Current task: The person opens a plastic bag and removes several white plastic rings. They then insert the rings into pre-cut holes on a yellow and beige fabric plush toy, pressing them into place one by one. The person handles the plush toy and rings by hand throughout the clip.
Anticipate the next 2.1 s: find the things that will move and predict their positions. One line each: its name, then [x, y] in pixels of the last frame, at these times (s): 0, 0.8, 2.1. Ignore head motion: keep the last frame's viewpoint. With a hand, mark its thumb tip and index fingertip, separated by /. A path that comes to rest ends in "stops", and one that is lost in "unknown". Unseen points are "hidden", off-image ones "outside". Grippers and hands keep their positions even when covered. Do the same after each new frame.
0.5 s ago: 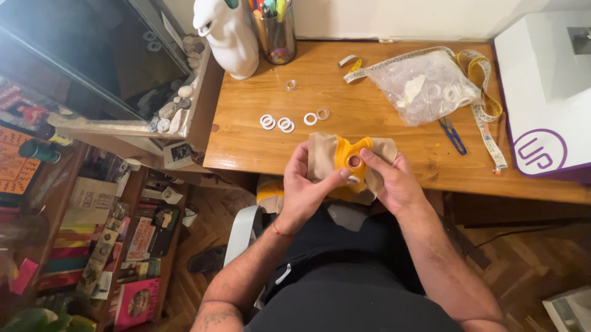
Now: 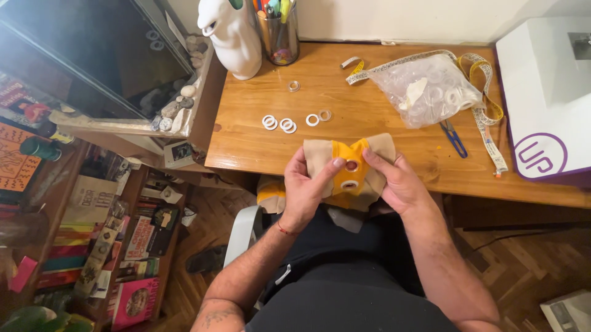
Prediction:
yellow and beige fabric plush toy: [349, 170] [369, 163] [371, 168]
white plastic ring: [271, 123] [268, 121] [367, 148]
left hand: [350, 157]/[335, 149] [272, 122]/[264, 116] [365, 149]/[353, 132]
right hand: [362, 151]/[360, 149] [401, 135]/[388, 128] [367, 156]/[373, 144]

